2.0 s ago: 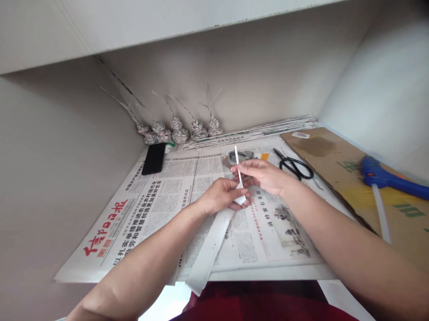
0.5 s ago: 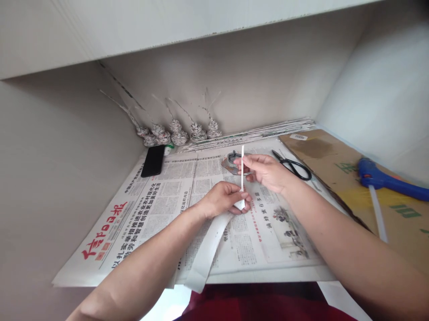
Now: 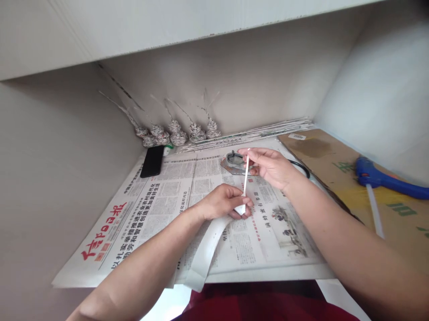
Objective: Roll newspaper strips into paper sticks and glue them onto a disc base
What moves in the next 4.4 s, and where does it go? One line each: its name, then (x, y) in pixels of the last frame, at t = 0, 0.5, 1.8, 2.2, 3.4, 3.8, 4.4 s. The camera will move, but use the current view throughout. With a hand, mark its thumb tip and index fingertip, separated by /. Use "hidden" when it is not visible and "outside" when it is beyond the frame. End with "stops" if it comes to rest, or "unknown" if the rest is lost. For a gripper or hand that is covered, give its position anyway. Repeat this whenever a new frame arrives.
white paper strip rolled into a stick: (244, 196) (242, 194) (241, 192) (239, 192) hidden (229, 192) (230, 190)
left hand: (253, 200)/(254, 208) (252, 198)/(252, 208) (252, 195)/(252, 204) (249, 191)/(248, 198) unknown
right hand: (247, 152)/(242, 154) (247, 151)/(243, 159) (235, 164)/(240, 171) (243, 162)/(246, 168) (258, 155)/(257, 199) unknown

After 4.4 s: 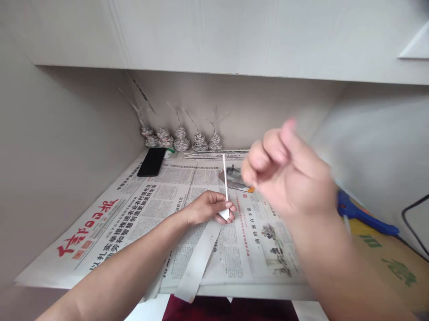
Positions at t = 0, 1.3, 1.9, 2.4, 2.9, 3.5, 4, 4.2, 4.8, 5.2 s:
white paper strip rolled into a stick: (227, 202) (230, 210) (228, 207) (232, 215) (227, 207) (228, 210) (227, 206) (228, 206) stops
left hand: (235, 204)/(235, 212) (238, 214)/(239, 222) (235, 213)/(230, 225) (239, 219)/(243, 229) (233, 213)/(228, 225) (238, 213)/(236, 223) (237, 209)/(236, 217) stops

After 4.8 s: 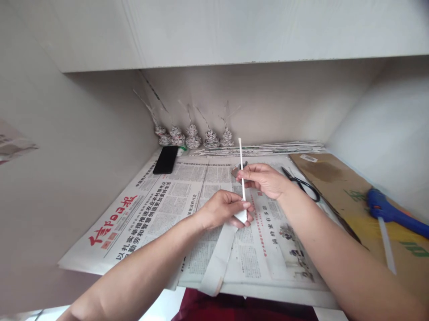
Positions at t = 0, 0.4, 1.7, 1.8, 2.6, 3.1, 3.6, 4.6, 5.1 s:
white paper strip rolled into a stick: (244, 200) (244, 200) (244, 197) (243, 196) (240, 193) (242, 191) stops
right hand: (239, 174)/(240, 177) (239, 174)/(240, 177) (240, 174)/(241, 178) (241, 173)/(239, 177) (248, 175)/(251, 179) (239, 168)/(230, 175) (240, 173)/(238, 179) stops

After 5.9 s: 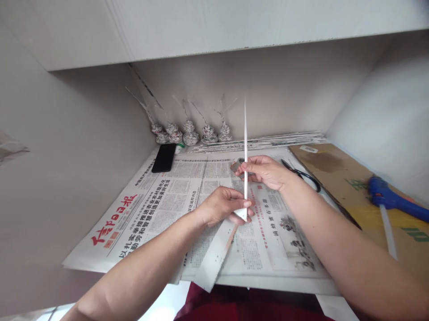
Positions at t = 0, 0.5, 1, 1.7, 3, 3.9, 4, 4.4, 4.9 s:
white paper strip rolled into a stick: (246, 182) (246, 181) (246, 175) (250, 161) (255, 158) (253, 150) stops
right hand: (243, 165)/(241, 169) (244, 169)/(238, 172) (244, 167)/(240, 171) (245, 166)/(243, 169) (249, 167)/(246, 173) (248, 166)/(251, 168) (251, 165)/(250, 166) (253, 157)/(243, 157) (250, 161)/(244, 165)

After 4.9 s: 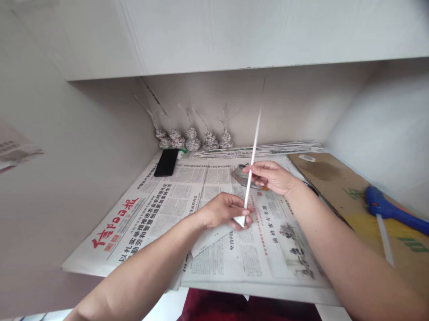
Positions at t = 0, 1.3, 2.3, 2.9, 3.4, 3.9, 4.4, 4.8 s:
white paper strip rolled into a stick: (253, 155) (261, 148) (266, 147) (275, 140) (294, 153) (291, 155) (290, 156) (287, 164)
left hand: (254, 212)/(255, 213) (251, 214)/(252, 212) (246, 213)/(248, 210) (235, 204)/(236, 199) (207, 176)/(207, 168) (206, 176)/(206, 167) (205, 175)/(208, 172) (202, 170)/(204, 166)
right hand: (250, 167)/(244, 171) (252, 166)/(248, 168) (253, 165)/(250, 168) (253, 160)/(253, 165) (246, 164)/(247, 166) (245, 162)/(247, 167) (243, 161)/(247, 168) (239, 164)/(242, 168)

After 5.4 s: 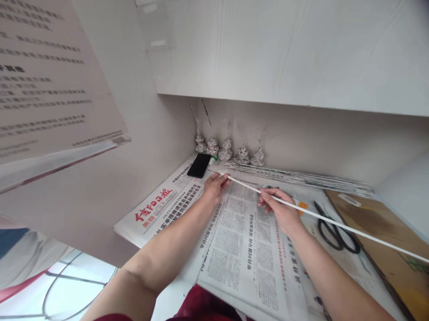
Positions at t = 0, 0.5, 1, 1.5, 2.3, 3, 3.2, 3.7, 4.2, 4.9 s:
white paper strip rolled into a stick: (315, 215) (312, 213) (301, 230) (308, 246) (289, 257) (284, 257) (285, 257) (283, 258) (284, 252) (279, 254)
left hand: (228, 174)/(221, 173) (226, 171)/(227, 170) (219, 170)/(221, 170) (216, 170)/(220, 168) (217, 168)/(221, 166) (218, 168)/(223, 167) (218, 168)/(223, 167) (221, 169)/(226, 169) (226, 172)/(231, 172) (231, 173)/(235, 175)
right hand: (263, 193)/(261, 192) (266, 190)/(263, 191) (251, 239)/(246, 228) (330, 271)/(328, 259) (314, 282)/(309, 304) (311, 288)/outside (303, 285)/(295, 299) (295, 270)/(299, 294) (285, 259)/(288, 269) (283, 254)/(286, 273)

